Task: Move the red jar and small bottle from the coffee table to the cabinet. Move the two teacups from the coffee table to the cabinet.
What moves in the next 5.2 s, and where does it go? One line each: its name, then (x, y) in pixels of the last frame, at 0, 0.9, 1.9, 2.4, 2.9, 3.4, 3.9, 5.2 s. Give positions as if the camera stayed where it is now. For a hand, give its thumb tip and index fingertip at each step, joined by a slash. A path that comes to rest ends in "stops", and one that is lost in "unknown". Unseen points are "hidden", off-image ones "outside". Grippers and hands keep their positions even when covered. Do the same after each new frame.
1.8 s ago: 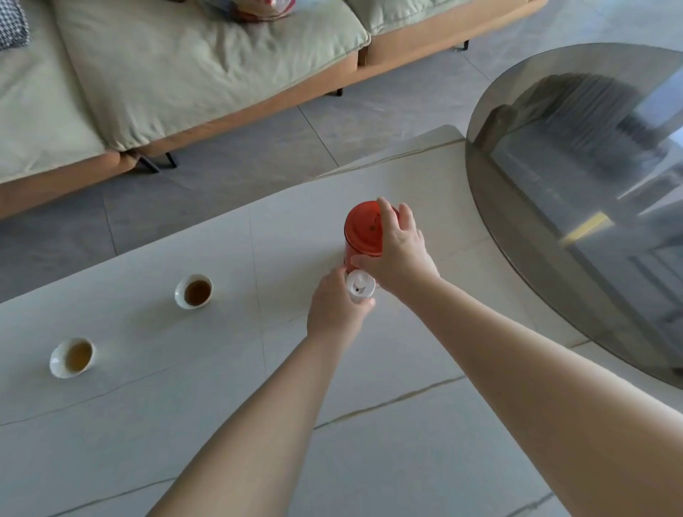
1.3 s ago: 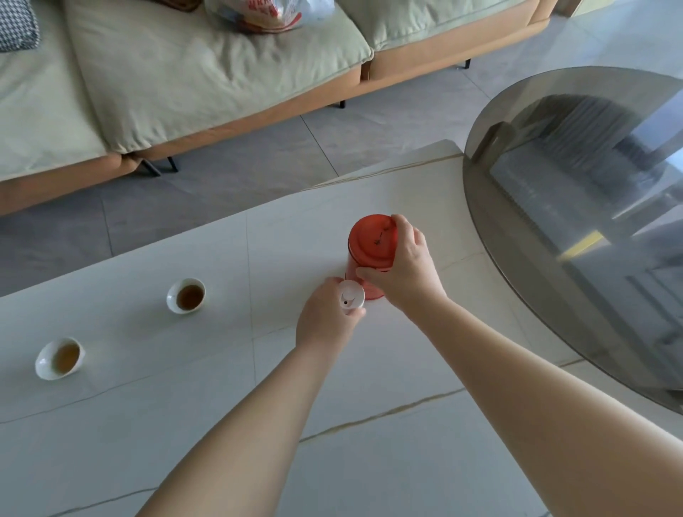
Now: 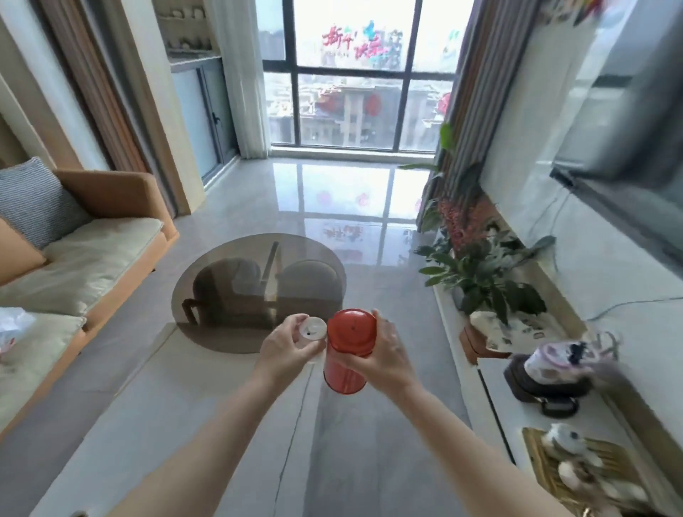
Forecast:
red cylindrical jar: (349, 348) outside outside outside outside outside outside hidden
small white bottle: (312, 332) outside outside outside outside outside hidden hidden
left hand: (327, 341)/(314, 321) outside outside outside outside outside outside unknown
right hand: (333, 352)/(374, 307) outside outside outside outside outside outside unknown

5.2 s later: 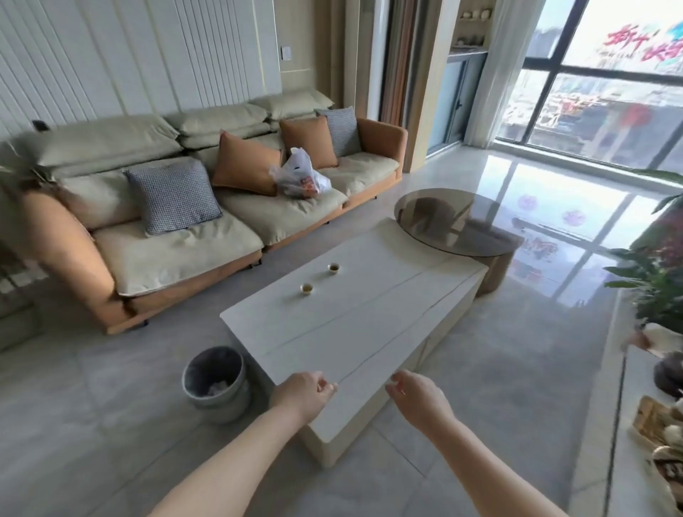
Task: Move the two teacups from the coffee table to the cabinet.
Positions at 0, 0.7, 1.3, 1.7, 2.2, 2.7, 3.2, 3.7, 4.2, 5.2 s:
white teacup with dark tea: (333, 269) (333, 269) (333, 269) (333, 269) (333, 269) (333, 269) (333, 269) (333, 269) (333, 269) (317, 249)
white teacup with light amber tea: (306, 289) (306, 289) (306, 289) (306, 289) (306, 289) (306, 289) (306, 289) (306, 289) (306, 289) (301, 261)
left hand: (335, 378)/(325, 383) (158, 329)/(156, 342) (127, 271)/(124, 280) (117, 240)/(114, 247) (161, 226)/(160, 232) (230, 205)/(229, 210) (294, 210)/(295, 214) (312, 249)/(325, 247) (326, 269)/(342, 263) (312, 250)/(329, 250)
right hand: (388, 381)/(390, 375) (202, 319)/(214, 319) (164, 268)/(173, 269) (144, 249)/(157, 251) (186, 236)/(193, 242) (241, 220)/(248, 227) (286, 225)/(291, 231) (297, 262)/(307, 273) (301, 283)/(313, 293) (300, 255)/(310, 266)

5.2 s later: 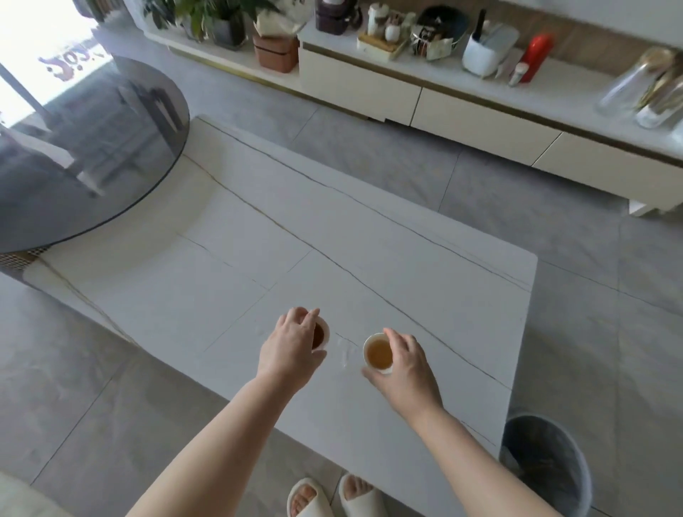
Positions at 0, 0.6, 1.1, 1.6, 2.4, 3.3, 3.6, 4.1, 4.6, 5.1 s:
white teacup with dark tea: (317, 334) (556, 391) outside outside outside outside outside outside (627, 7) (564, 76)
white teacup with light amber tea: (379, 353) (649, 425) outside outside outside outside outside outside (656, 12) (585, 75)
left hand: (324, 344)/(313, 300) (569, 417)/(553, 327) outside outside outside outside outside outside (629, 14)/outside (565, 80)/(561, 69)
right hand: (362, 364)/(385, 324) (614, 445)/(646, 370) outside outside outside outside outside outside (651, 18)/(653, 8) (581, 80)/(583, 71)

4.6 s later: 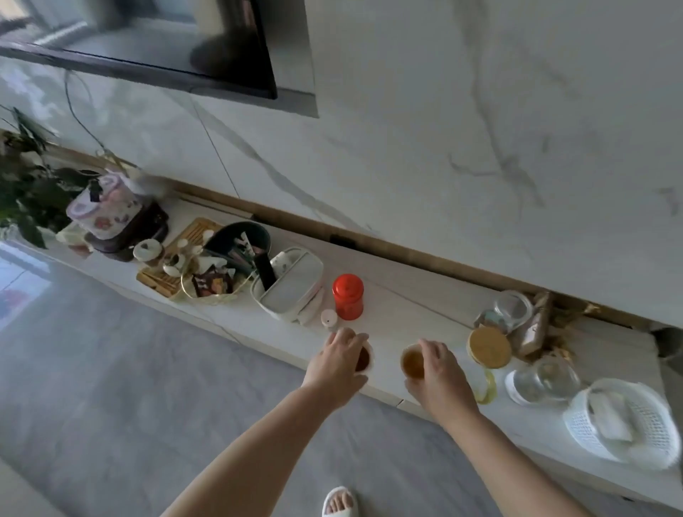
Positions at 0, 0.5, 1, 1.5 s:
white teacup with dark tea: (363, 357) (372, 347) (376, 349) (378, 352)
white teacup with light amber tea: (413, 362) (398, 351) stops
left hand: (364, 371)/(365, 328) (372, 356)/(373, 330) (376, 357)/(375, 333) (376, 360)/(376, 336)
right hand: (405, 375)/(417, 341) (393, 359)/(400, 337) stops

